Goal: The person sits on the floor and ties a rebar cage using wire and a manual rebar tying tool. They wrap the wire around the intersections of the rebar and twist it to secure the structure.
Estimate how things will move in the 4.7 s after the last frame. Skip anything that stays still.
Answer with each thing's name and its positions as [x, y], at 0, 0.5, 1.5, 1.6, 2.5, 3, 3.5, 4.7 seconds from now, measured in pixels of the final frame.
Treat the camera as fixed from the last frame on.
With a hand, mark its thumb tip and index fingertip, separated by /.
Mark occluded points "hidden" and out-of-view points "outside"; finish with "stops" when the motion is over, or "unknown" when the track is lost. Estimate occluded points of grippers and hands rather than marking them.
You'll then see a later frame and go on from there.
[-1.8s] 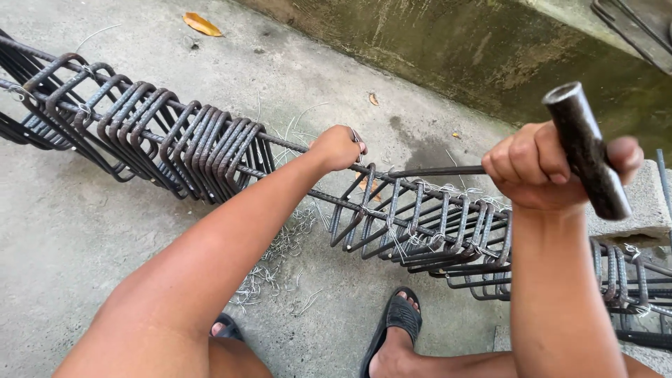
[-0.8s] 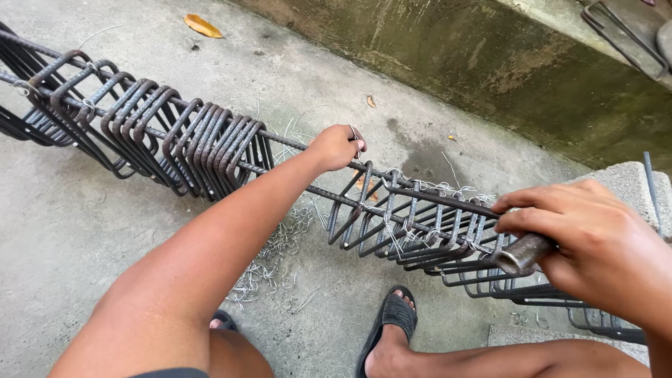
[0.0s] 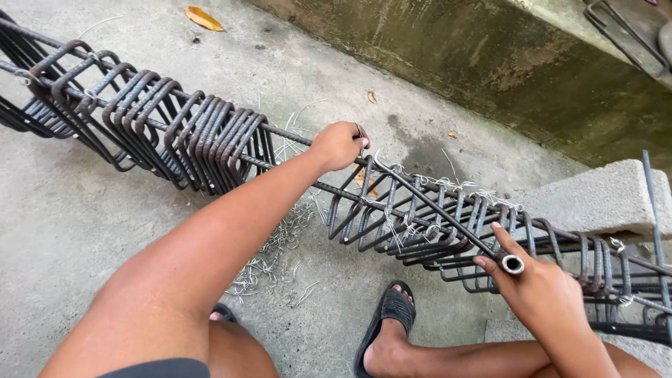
T-handled steel rebar tying hook: [452, 220] [428, 223] [448, 218] [447, 228] [437, 224] [424, 223] [452, 211] [434, 92]
piece of silver tie wire: [361, 141] [365, 141] [365, 139] [366, 139] [366, 139] [362, 137] [372, 141] [378, 144]
left hand: [361, 141]/[364, 149] [364, 139]/[363, 147] [365, 141]/[363, 144] [365, 140]/[363, 143] [366, 141]/[363, 143] [364, 141]/[360, 143] [371, 143]/[365, 146] [374, 147]/[364, 155]
right hand: [480, 264]/[499, 227] [470, 287]/[471, 263] [472, 271]/[534, 237] [475, 270]/[512, 243] [470, 257]/[466, 237] [447, 262]/[450, 244] [473, 230]/[476, 222] [465, 49]/[469, 50]

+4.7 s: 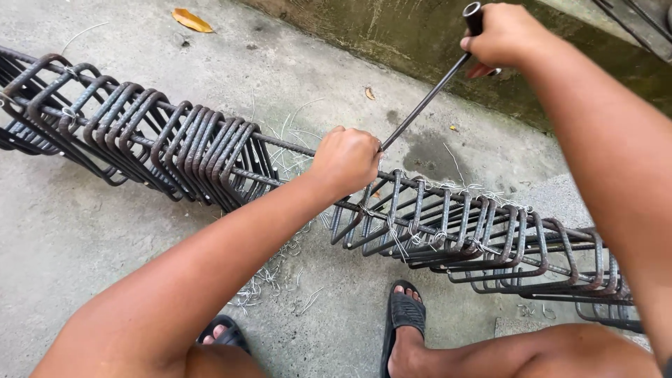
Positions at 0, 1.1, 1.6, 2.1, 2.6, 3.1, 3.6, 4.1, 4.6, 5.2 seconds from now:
T-handled steel rebar tying hook: [436, 91] [296, 115] [224, 123] [297, 185] [333, 220] [349, 238] [379, 247] [400, 252] [416, 238] [413, 234]
left hand: [375, 154]/[365, 162] [368, 161]/[370, 162] [385, 170]/[382, 167] [386, 247]/[394, 233] [400, 371]/[401, 368] [417, 368]/[422, 362] [325, 327]/[325, 288] [380, 329]/[364, 317] [425, 313]/[404, 311] [424, 305]/[406, 297]
right hand: [467, 44]/[471, 45] [216, 90]/[222, 81] [202, 130]/[200, 114] [216, 214]/[209, 206] [288, 292]/[278, 287] [322, 323]/[308, 314] [380, 333]/[362, 334] [416, 327]/[396, 282] [461, 312]/[435, 290] [463, 304]/[431, 280]

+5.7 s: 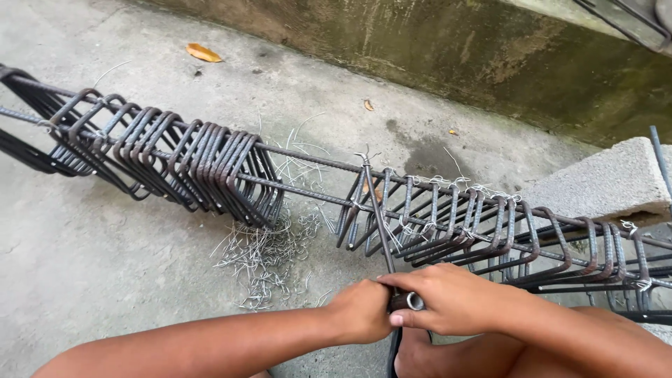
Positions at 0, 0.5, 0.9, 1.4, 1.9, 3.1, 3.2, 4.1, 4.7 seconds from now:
T-handled steel rebar tying hook: [384, 242] [360, 255] [328, 231] [415, 71] [463, 142] [435, 171] [436, 172] [440, 191] [457, 167]
left hand: [390, 320]/[384, 312] [349, 335]/[358, 342] [279, 301]/[279, 303] [281, 192]/[283, 161] [349, 225]/[357, 159] [354, 226]/[364, 159] stops
right hand: [402, 321]/[385, 283] [406, 256]/[375, 223] [360, 222]/[332, 184] [446, 116]/[444, 122] [485, 163]/[467, 134] [454, 186]/[437, 163] [459, 189]/[439, 162] [457, 209]/[468, 197] [468, 180]/[474, 188]

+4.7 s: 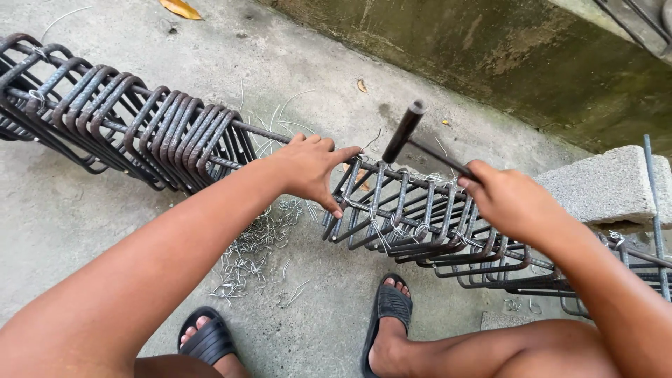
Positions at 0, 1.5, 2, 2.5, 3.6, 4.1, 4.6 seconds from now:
T-handled steel rebar tying hook: [454, 165] [454, 174] [473, 170] [456, 175] [457, 173] [448, 147] [432, 158]
right hand: [464, 180]/[469, 188] [460, 179]/[486, 186] [480, 179]/[503, 195] [466, 181]/[485, 196] [462, 175]/[479, 196] [454, 151]/[479, 174] [435, 163]/[460, 175]

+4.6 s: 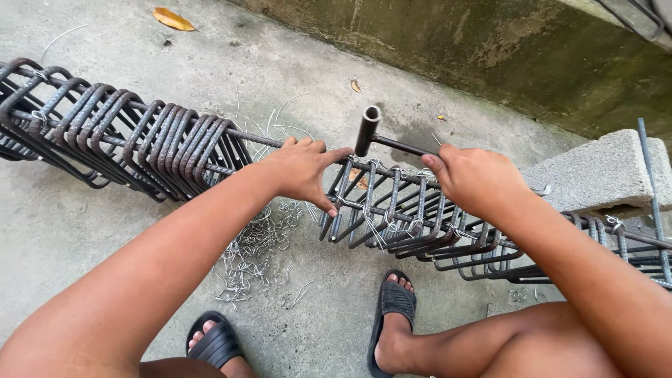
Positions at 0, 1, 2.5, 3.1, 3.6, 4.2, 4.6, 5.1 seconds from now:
T-handled steel rebar tying hook: [423, 153] [445, 161] [440, 181] [446, 169] [441, 178] [443, 176] [457, 162] [467, 153]
right hand: [426, 158]/[452, 169] [451, 167]/[477, 182] [447, 186]/[474, 196] [452, 174]/[479, 186] [448, 183]/[471, 196] [445, 180]/[466, 196] [460, 167]/[492, 180] [471, 160]/[502, 176]

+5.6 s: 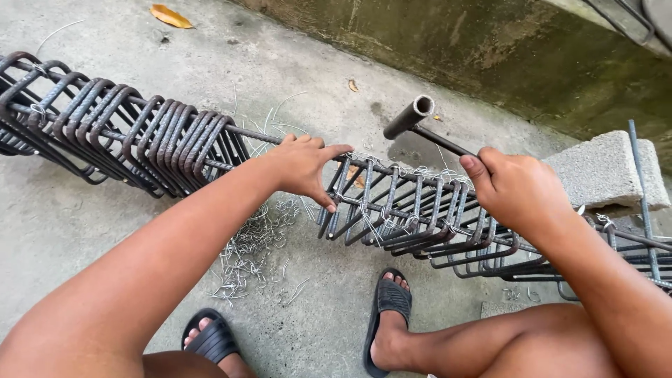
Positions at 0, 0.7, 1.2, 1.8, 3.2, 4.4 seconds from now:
T-handled steel rebar tying hook: [462, 152] [440, 163] [439, 165] [454, 161] [440, 172] [426, 160]
left hand: [332, 216]/[349, 147] [338, 213]/[359, 145] [360, 207]/[368, 156] [361, 209]/[370, 160] [361, 205]/[360, 151] [358, 206]/[354, 153]
right hand: [466, 160]/[490, 178] [452, 168]/[469, 193] [447, 171]/[457, 198] [461, 167]/[470, 189] [446, 178]/[456, 202] [437, 163]/[446, 190]

